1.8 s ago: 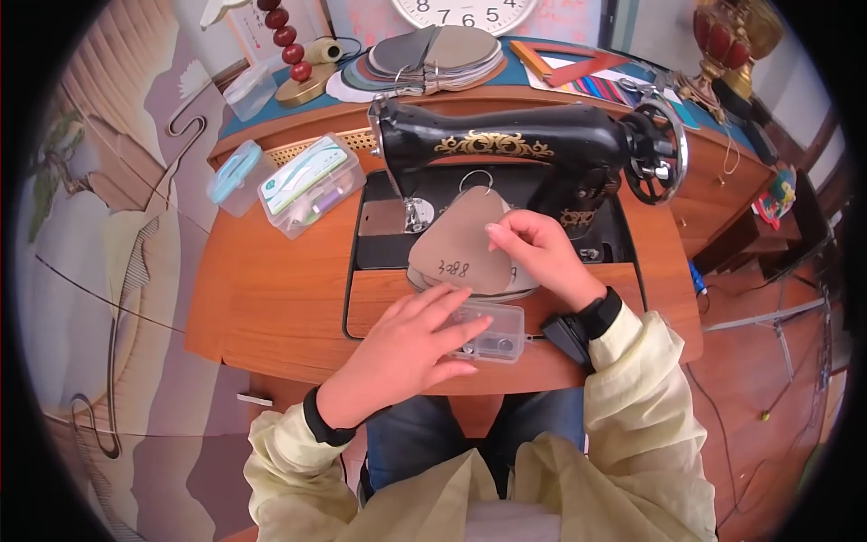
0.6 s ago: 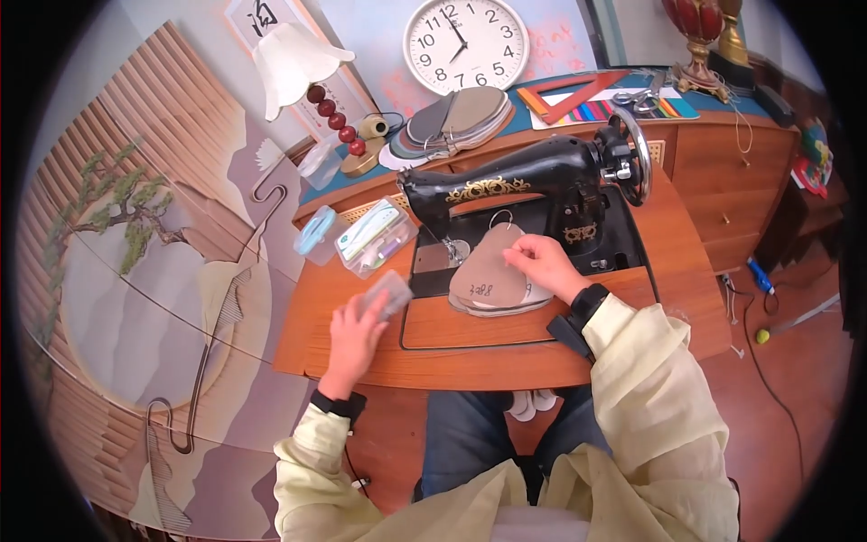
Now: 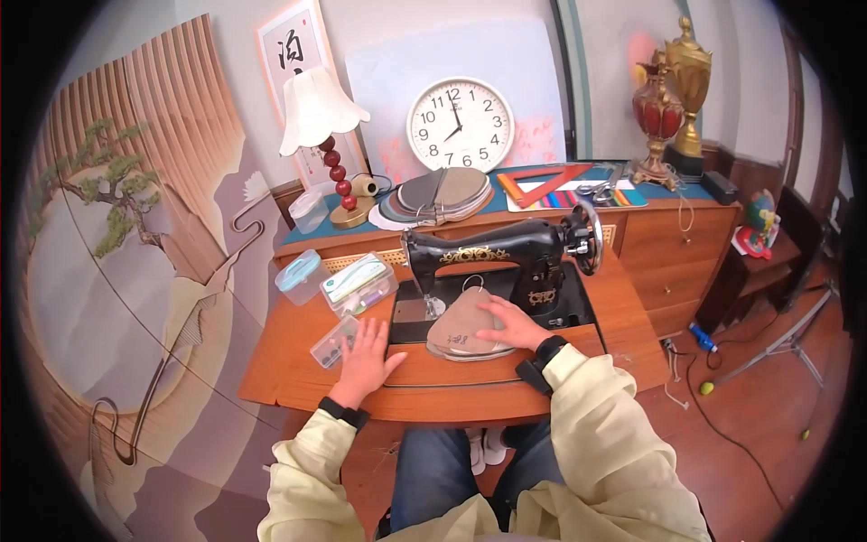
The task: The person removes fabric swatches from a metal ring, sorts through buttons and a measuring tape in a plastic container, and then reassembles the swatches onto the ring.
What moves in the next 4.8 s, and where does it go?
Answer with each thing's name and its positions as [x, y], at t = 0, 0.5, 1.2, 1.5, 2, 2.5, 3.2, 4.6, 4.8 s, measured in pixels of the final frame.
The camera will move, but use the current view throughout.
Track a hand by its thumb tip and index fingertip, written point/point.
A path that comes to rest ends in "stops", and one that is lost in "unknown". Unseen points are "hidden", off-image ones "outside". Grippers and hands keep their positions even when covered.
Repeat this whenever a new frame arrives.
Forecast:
left hand: [403, 356]/[383, 323] [468, 361]/[457, 323] unknown

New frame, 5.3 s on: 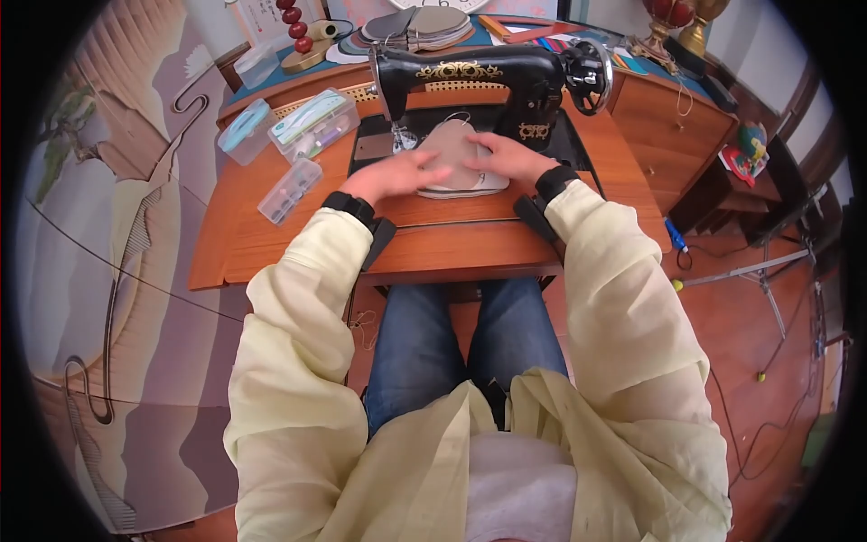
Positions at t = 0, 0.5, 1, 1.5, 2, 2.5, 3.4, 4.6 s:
metal binder ring: [458, 119] [465, 125] [457, 119] [469, 122] [465, 124] [468, 124] [462, 131] [478, 113]
brown swatch marked 3088: [454, 154] [457, 177] [447, 170] [448, 171] [448, 176] [449, 180] [448, 185] [454, 179]
swatch stack, gray, tan and blue: [459, 191] [463, 220] [458, 193] [460, 193] stops
left hand: [450, 175]/[435, 153] [451, 154]/[436, 139] [455, 141]/[454, 109] [456, 127]/[460, 124] [451, 129]/[456, 124] [454, 130]/[457, 124] [452, 132]/[450, 129] [456, 145]/[453, 127]
right hand: [462, 164]/[467, 139] [462, 144]/[459, 133] [472, 121]/[459, 122] [485, 116]/[477, 127] [477, 119]/[472, 131] [478, 116]/[476, 129] [472, 124]/[472, 136] [490, 106]/[481, 111]

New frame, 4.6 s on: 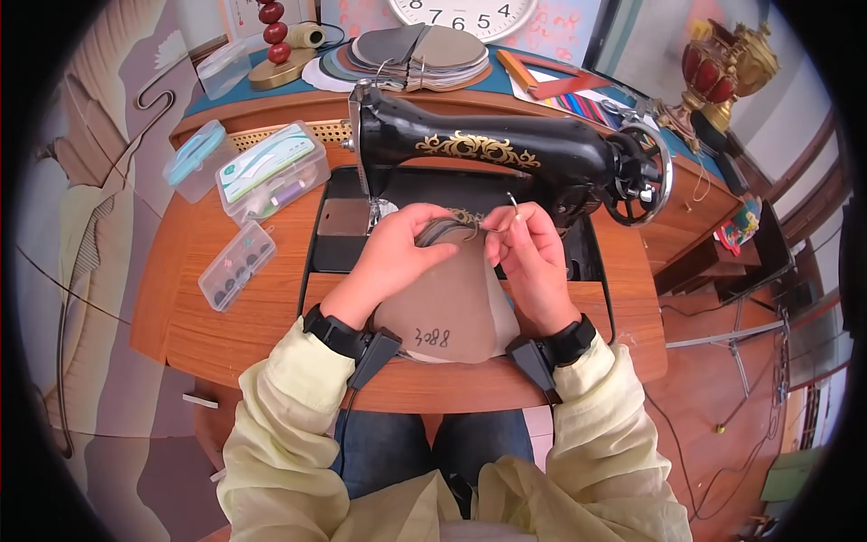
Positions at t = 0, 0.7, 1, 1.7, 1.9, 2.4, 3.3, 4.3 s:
metal binder ring: [496, 221] [496, 224] [504, 230] [495, 229] [501, 238] [508, 233] hidden hidden
brown swatch marked 3088: [447, 305] [443, 302] [442, 305] [440, 314] [439, 317] [438, 313] [440, 314] [466, 290]
light beige swatch marked 3089: [504, 321] [500, 318] [500, 317] [500, 329] [498, 336] [500, 337] [502, 341] [529, 311]
swatch stack, gray, tan and blue: [455, 318] [452, 316] [452, 318] [451, 325] [451, 327] [449, 324] [449, 322] [428, 282]
left hand: [454, 250]/[453, 219] [451, 245]/[452, 212] [450, 248]/[450, 221] [455, 266]/[469, 245] [456, 269]/[468, 246] [445, 255]/[442, 236] [454, 253]/[452, 232] [448, 221]/[447, 209]
right hand: [518, 220]/[503, 224] [491, 229]/[472, 226] [484, 235]/[473, 222] [507, 217]/[494, 231] [507, 220]/[494, 234] [506, 216]/[498, 232] [489, 247]/[493, 231] [493, 233]/[493, 215]

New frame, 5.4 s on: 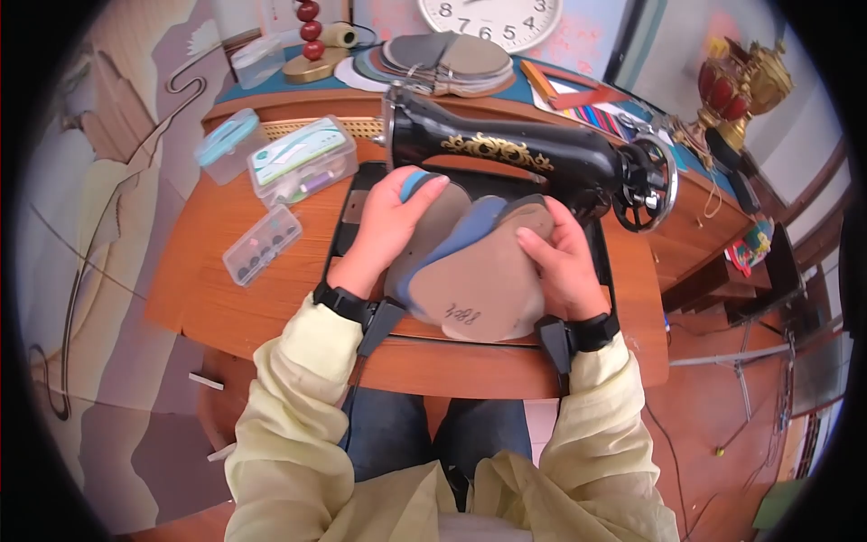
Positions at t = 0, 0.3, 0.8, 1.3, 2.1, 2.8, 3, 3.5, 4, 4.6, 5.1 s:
metal binder ring: hidden hidden [503, 246] [495, 249] [512, 260] [499, 246] [491, 235] [491, 228] [490, 234] [498, 235] [490, 237]
brown swatch marked 3088: [482, 278] [532, 295] [443, 315] [457, 313] [462, 266] [451, 258] [446, 267] [442, 267] [443, 276] [435, 291] [443, 282]
light beige swatch marked 3089: [518, 343] [512, 355] [483, 339] stops
swatch stack, gray, tan and blue: [454, 251] [480, 264] [413, 368] stops
swatch stack, gray and turquoise: [424, 237] [390, 240] [361, 271] stops
left hand: [441, 183]/[438, 189] [416, 167]/[411, 177] [399, 238]/[392, 223] [460, 317]/[444, 260] [458, 254]/[455, 222] [451, 230]/[462, 207] [453, 229]/[469, 213] [445, 220]/[456, 212] [445, 227]/[453, 218] [453, 241]/[476, 244] [442, 231]/[464, 232]
right hand: [519, 231]/[520, 201] [560, 225]/[550, 190] [506, 238]/[512, 217] [500, 278]/[503, 271] [516, 270]/[515, 255] [509, 255]/[503, 249] [493, 258]/[493, 257] [492, 259]/[496, 242] [498, 261]/[501, 258] stops

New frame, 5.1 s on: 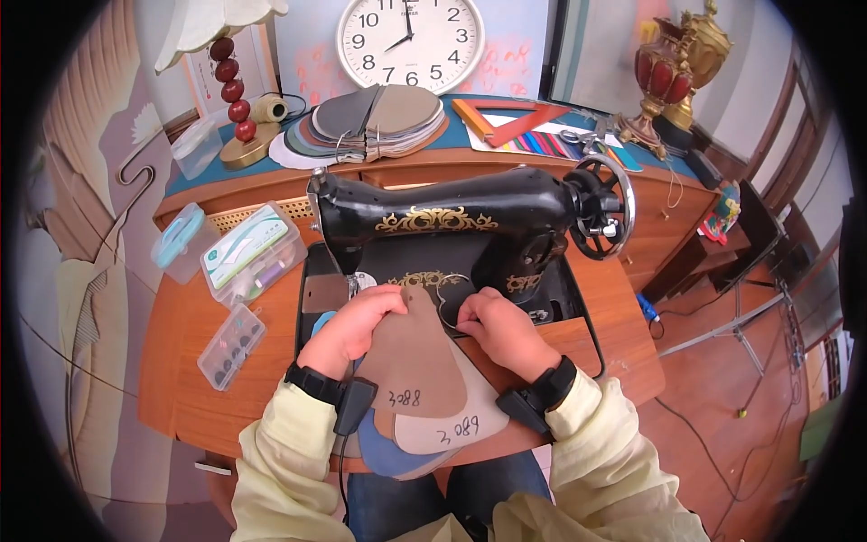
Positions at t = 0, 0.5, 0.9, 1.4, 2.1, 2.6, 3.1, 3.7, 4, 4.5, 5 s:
metal binder ring: [450, 301] [453, 298] [473, 295] [453, 337] [461, 299] [450, 300] [449, 294] [445, 301] [440, 309] [469, 285] [550, 243]
brown swatch marked 3088: [410, 359] [419, 364] [419, 360] [421, 361] [422, 374] [415, 357] [432, 355] [432, 353] [430, 359] [442, 367] [531, 321]
left hand: [399, 307]/[423, 302] [410, 315]/[439, 307] [410, 311]/[426, 302] [414, 314]/[441, 287] [432, 319]/[439, 312] [427, 297]/[425, 301] [422, 291]/[437, 282] [416, 286]/[432, 283] [416, 278]/[436, 285] [428, 312]/[421, 317] [426, 354]/[418, 329]
right hand: [464, 325]/[468, 321] [457, 322]/[459, 301] [464, 297]/[466, 294] [443, 342]/[433, 360] [456, 306]/[434, 309] [467, 291]/[460, 322] [464, 294]/[449, 297] [454, 307]/[444, 305] [450, 319]/[446, 315] [466, 322]/[464, 313] [574, 266]/[532, 253]

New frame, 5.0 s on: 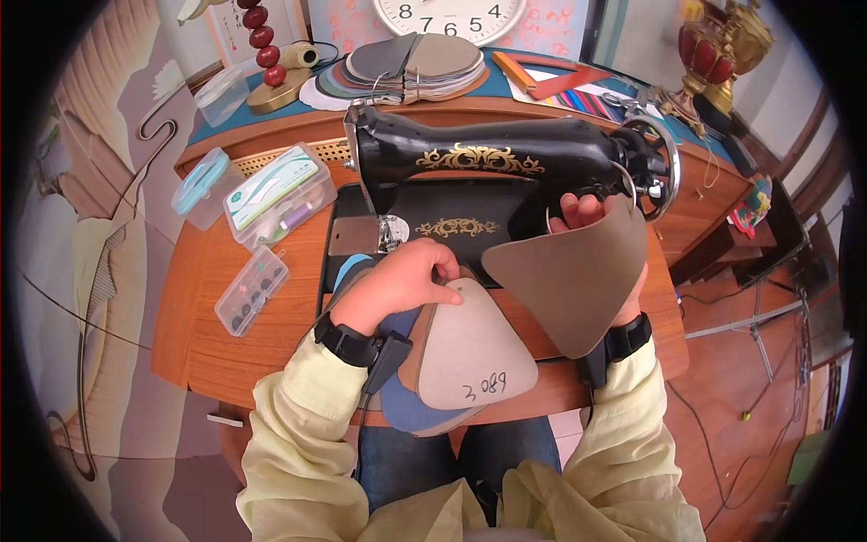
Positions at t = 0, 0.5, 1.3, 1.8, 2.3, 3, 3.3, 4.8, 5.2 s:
metal binder ring: [599, 194] [591, 195] [583, 199] [581, 191] [485, 247] [492, 226] [497, 226] [483, 229] [496, 223]
brown swatch marked 3088: [574, 274] [576, 276] [571, 277] [569, 272] [503, 301] [498, 300] [499, 291] [478, 308] [484, 308]
light beige swatch marked 3089: [471, 352] [471, 343] [471, 345] [471, 300] [449, 267] [445, 286] [448, 283] [436, 280] [439, 284]
left hand: [458, 303]/[451, 276] [459, 279]/[461, 264] [459, 288]/[454, 270] [463, 239]/[458, 236] [444, 211]/[448, 201] [471, 244]/[484, 236] [464, 240]/[472, 231] [454, 224]/[457, 185] [444, 221]/[444, 178]
right hand: [622, 221]/[580, 202] [616, 221]/[582, 205] [599, 224]/[586, 224] [610, 210]/[568, 189] [506, 267]/[499, 260] [507, 261]/[506, 251] [520, 243]/[523, 233] [500, 257]/[472, 237] [509, 251]/[488, 236]

